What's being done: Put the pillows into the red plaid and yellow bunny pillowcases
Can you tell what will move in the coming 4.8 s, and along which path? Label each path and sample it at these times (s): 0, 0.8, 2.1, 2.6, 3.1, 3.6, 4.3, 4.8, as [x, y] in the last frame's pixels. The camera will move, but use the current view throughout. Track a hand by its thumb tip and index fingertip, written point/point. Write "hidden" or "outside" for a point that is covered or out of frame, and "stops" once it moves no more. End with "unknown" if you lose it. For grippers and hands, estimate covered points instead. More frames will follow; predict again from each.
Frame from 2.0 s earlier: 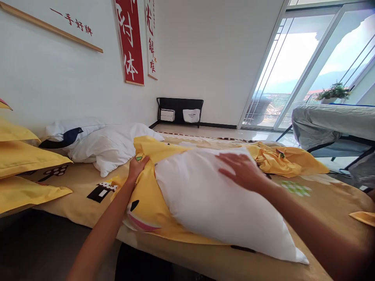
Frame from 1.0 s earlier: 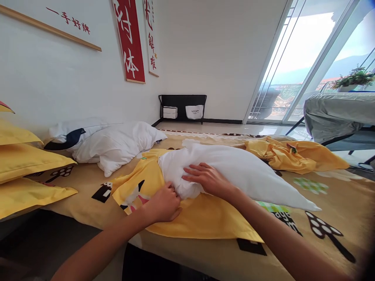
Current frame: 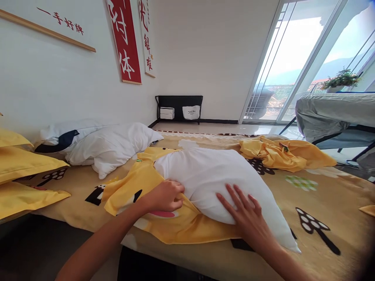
white pillow: [223, 183] [218, 168] [239, 199] [254, 174] [238, 183] [231, 181] [248, 190] [237, 202]
yellow bunny pillowcase: [152, 197] [168, 202] [136, 190] [150, 157] [144, 163] [144, 161] [153, 172] [157, 183]
left hand: [181, 199]/[178, 200] [183, 170]/[179, 175] [172, 156]/[176, 156] [196, 163]/[194, 163] [177, 172]/[179, 171] [201, 149]/[203, 143] [201, 183]/[205, 183] [109, 188]/[82, 174]
right hand: [235, 209]/[216, 193] [212, 189]/[206, 196] [194, 175]/[188, 170] [195, 167]/[194, 167] [202, 173]/[205, 155] [199, 173]/[195, 170] [213, 152]/[206, 143] [177, 165]/[176, 157]

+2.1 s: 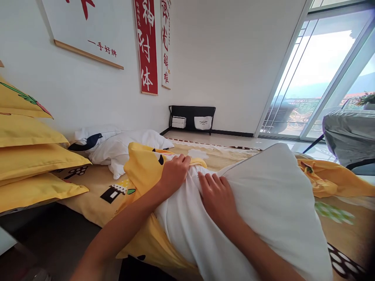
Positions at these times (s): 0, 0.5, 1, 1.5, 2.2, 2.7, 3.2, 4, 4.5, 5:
white pillow: [249, 215] [265, 190] [248, 198] [241, 196] [259, 207] [247, 217] [250, 214] [266, 211] [255, 196] [276, 210]
yellow bunny pillowcase: [148, 191] [163, 162] [158, 168] [157, 166] [164, 177] [168, 188] [186, 172] [191, 184] [184, 160] [194, 209]
left hand: [183, 163]/[187, 164] [206, 172]/[204, 173] [187, 180]/[188, 179] [211, 160]/[214, 154] [210, 193]/[213, 194] [125, 186]/[108, 171] [125, 149]/[123, 158] [156, 180]/[157, 173] [156, 157]/[161, 163] [172, 169]/[173, 175]
right hand: [203, 185]/[198, 179] [205, 177]/[204, 176] [211, 184]/[215, 166] [209, 183]/[204, 180] [223, 164]/[217, 155] [187, 173]/[186, 165] [212, 130]/[233, 140] unknown

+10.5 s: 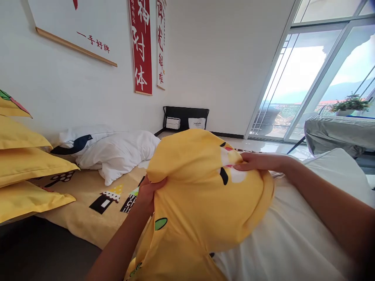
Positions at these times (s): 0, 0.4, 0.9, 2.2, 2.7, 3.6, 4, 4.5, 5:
white pillow: [287, 230] [272, 225] [264, 223] [280, 224] [256, 224] [252, 215] [253, 213] [247, 206] [238, 196]
yellow bunny pillowcase: [202, 195] [188, 163] [180, 172] [172, 164] [174, 165] [162, 164] [162, 163] [163, 167] [163, 174]
right hand: [231, 167]/[230, 172] [231, 134]/[247, 145] [226, 158]/[228, 166] [272, 145]/[264, 149] [251, 152]/[247, 155] [220, 182]/[215, 184] [257, 191]/[254, 172] [198, 193]/[198, 180] [235, 230]/[219, 212]

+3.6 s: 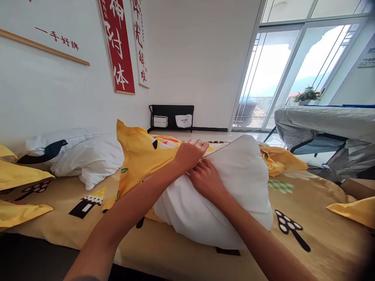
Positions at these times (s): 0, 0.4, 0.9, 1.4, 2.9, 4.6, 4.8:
white pillow: [217, 195] [214, 193] [217, 190] [211, 182] [204, 187] [180, 203] [179, 200]
yellow bunny pillowcase: [144, 162] [144, 161] [145, 165] [146, 171] [145, 171] [184, 160] [180, 160]
left hand: [197, 150]/[200, 148] [177, 160]/[181, 156] [182, 158]/[184, 159] [167, 188]/[174, 181] [172, 197]/[171, 199] [128, 258]/[138, 236] [133, 230]/[113, 196]
right hand: [191, 171]/[189, 174] [218, 174]/[216, 159] [176, 184]/[176, 173] [209, 211]/[194, 198] [216, 192]/[215, 180] [185, 238]/[171, 234] [185, 232]/[167, 219]

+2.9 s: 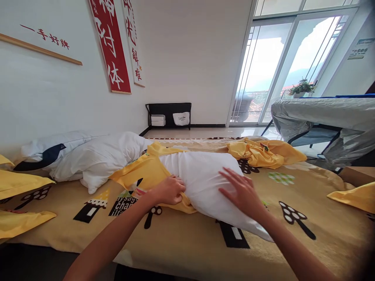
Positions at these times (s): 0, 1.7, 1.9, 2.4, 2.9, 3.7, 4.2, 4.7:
white pillow: [210, 183] [189, 201] [187, 198] [191, 195] [191, 204] [187, 206] [189, 203] [189, 209]
yellow bunny pillowcase: [149, 172] [190, 157] [187, 158] stops
left hand: [179, 195]/[177, 198] [140, 260]/[148, 237] [142, 231]/[118, 199] [163, 201]/[160, 196] [181, 197]/[180, 195] [176, 195]/[170, 200] [187, 187]/[182, 192] [192, 199]/[184, 194]
right hand: [222, 188]/[220, 176] [196, 236]/[182, 233] [196, 230]/[178, 218] [180, 195]/[180, 175] unknown

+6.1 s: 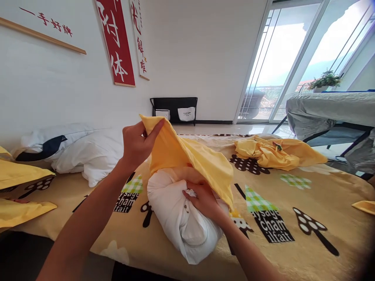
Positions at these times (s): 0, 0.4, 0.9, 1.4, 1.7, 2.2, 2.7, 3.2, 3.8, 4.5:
white pillow: [186, 212] [186, 212] [187, 211] [190, 209] [190, 210] [189, 212] [187, 213] [184, 207] [187, 211] [182, 200]
yellow bunny pillowcase: [187, 158] [189, 160] [188, 157] [193, 155] [188, 157] [187, 155] [181, 158] stops
left hand: [162, 121]/[148, 138] [155, 135]/[154, 133] [200, 153]/[201, 157] [195, 142]/[195, 141] [169, 174]/[166, 176] [168, 159]/[169, 158] [154, 179]/[154, 179] [156, 175]/[159, 175] [167, 189]/[169, 181] [162, 183]/[166, 186]
right hand: [184, 191]/[183, 193] [183, 193]/[182, 196] [183, 197]/[182, 198] [184, 199]/[183, 201] [182, 198]/[181, 200] [182, 196]/[179, 197] [180, 191]/[180, 194] [170, 184]/[172, 186] [186, 180]/[186, 184] [194, 182]/[196, 186]

